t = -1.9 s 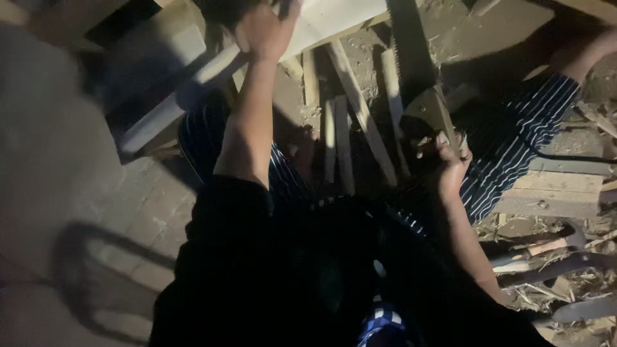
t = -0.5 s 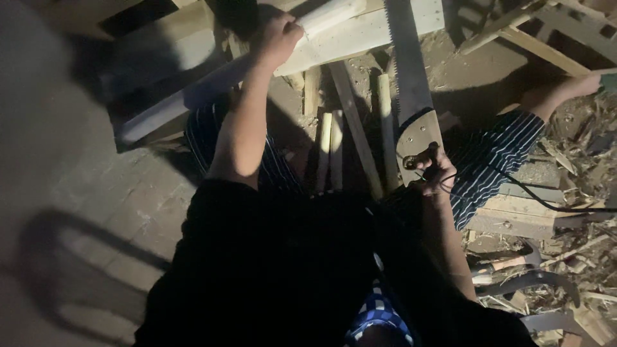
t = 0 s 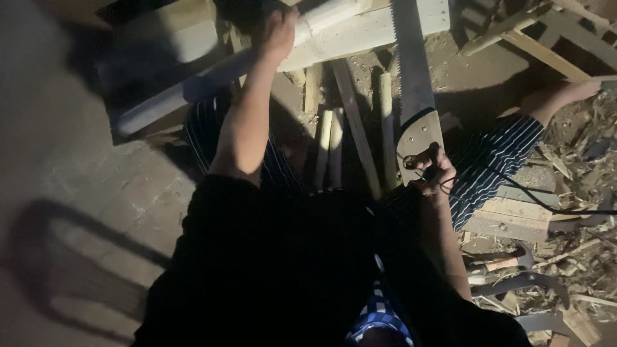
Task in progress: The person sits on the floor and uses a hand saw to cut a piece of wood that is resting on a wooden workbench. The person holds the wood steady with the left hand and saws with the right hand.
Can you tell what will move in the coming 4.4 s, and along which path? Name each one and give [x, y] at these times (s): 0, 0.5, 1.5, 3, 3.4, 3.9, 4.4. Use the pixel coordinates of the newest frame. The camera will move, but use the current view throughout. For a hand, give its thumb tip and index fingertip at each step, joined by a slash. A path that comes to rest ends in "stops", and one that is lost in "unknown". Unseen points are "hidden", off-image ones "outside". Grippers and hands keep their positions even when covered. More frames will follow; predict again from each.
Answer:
hand saw with wooden handle: [415, 77] [415, 80] [382, 65] [345, 52] [346, 53] [346, 58] [328, 70]
left hand: [293, 5]/[290, 18] [314, 41]/[303, 13] [299, 18]/[298, 22] [301, 23]/[300, 23] [301, 17]/[299, 26] [299, 12]/[291, 19] [285, 25]/[289, 30]
right hand: [411, 187]/[425, 156] [437, 150]/[435, 163] [400, 157]/[415, 151] [366, 141]/[376, 143] [365, 140]/[376, 146] [379, 149]/[376, 152] [350, 151]/[358, 147]

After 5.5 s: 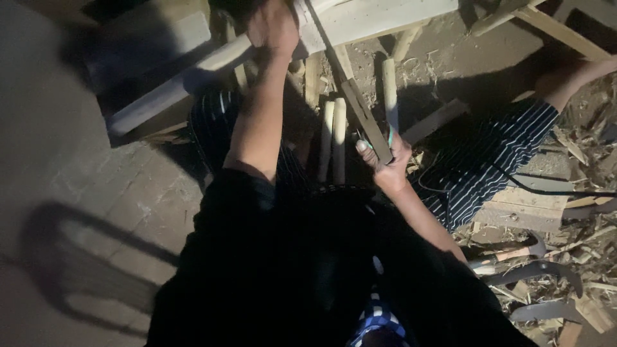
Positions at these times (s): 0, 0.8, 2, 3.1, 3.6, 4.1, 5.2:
hand saw with wooden handle: [330, 50] [328, 54] [356, 106] [363, 117] [318, 25] [360, 115] [317, 29]
left hand: [279, 13]/[284, 15] [286, 0]/[289, 12] [286, 1]/[290, 11] [283, 8]/[290, 22] outside/[290, 13] [284, 13]/[286, 18] [283, 11]/[285, 19]
right hand: [360, 142]/[370, 136] [357, 141]/[366, 138] [409, 191]/[405, 181] [406, 206]/[420, 213] [345, 100]/[353, 104] [386, 196]/[406, 208] [356, 107]/[353, 97]

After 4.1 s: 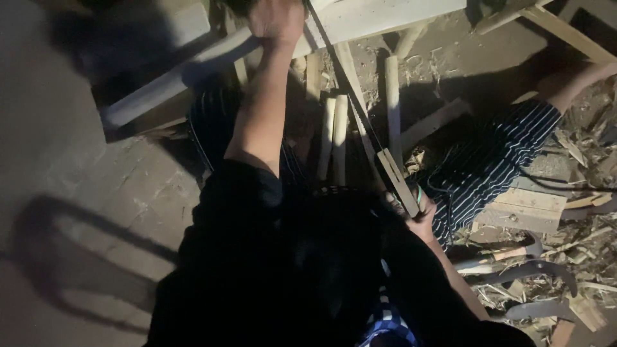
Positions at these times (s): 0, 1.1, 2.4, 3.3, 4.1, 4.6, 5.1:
hand saw with wooden handle: [364, 114] [323, 24] [336, 39] [336, 58] [320, 29] [364, 112] [322, 29]
long pale round wooden pole: [229, 48] [230, 45] [237, 37] hidden [234, 47] stops
right hand: [389, 197]/[409, 209] [361, 106]/[358, 95] [376, 114]/[371, 108] [366, 136]/[373, 130] [345, 101]/[353, 99] [395, 189]/[397, 190] [351, 122]/[361, 119]

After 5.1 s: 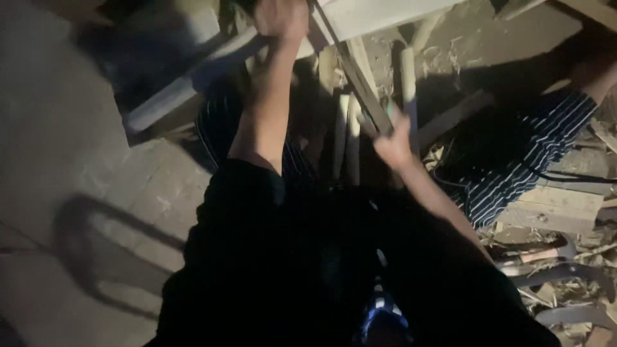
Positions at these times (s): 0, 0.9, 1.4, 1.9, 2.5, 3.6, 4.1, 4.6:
hand saw with wooden handle: [329, 27] [321, 25] [321, 19] [320, 23] [337, 35] [330, 9] [355, 46] [330, 10]
long pale round wooden pole: [243, 45] [238, 41] [244, 32] [238, 26] [248, 47] stops
left hand: outside/[292, 3] outside/[287, 1] [293, 26]/outside [290, 17]/outside outside/[291, 7] outside/[300, 0] outside outside/[302, 9]
right hand: [361, 120]/[370, 117] [354, 111]/[362, 112] [364, 116]/[373, 122] [359, 116]/[363, 112] [368, 117]/[380, 126] [363, 92]/[378, 97] [407, 131]/[400, 130] [362, 91]/[370, 85]

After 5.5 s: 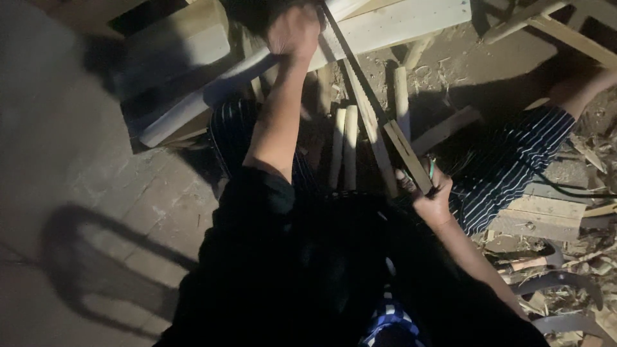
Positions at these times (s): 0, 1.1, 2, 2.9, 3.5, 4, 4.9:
hand saw with wooden handle: [372, 92] [353, 60] [377, 108] [373, 110] [333, 27] [375, 107] [375, 105]
right hand: [398, 173]/[407, 175] [383, 138]/[391, 134] [411, 194]/[410, 187] [408, 194]/[409, 186] [362, 105]/[371, 105] [406, 189]/[410, 182] [405, 188]/[410, 181]

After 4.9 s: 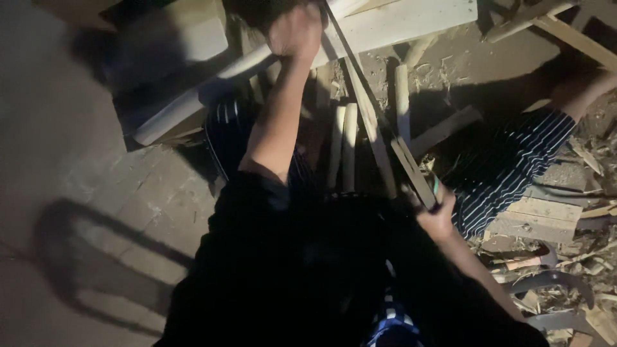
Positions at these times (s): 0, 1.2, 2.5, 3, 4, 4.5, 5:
hand saw with wooden handle: [376, 104] [336, 22] [378, 114] [336, 31] [341, 37] [367, 96] [369, 99]
right hand: [405, 190]/[410, 183] [360, 99]/[369, 101] [412, 197]/[413, 201] [364, 105]/[370, 106] [369, 121]/[372, 115] [396, 184]/[407, 190] [400, 187]/[408, 179]

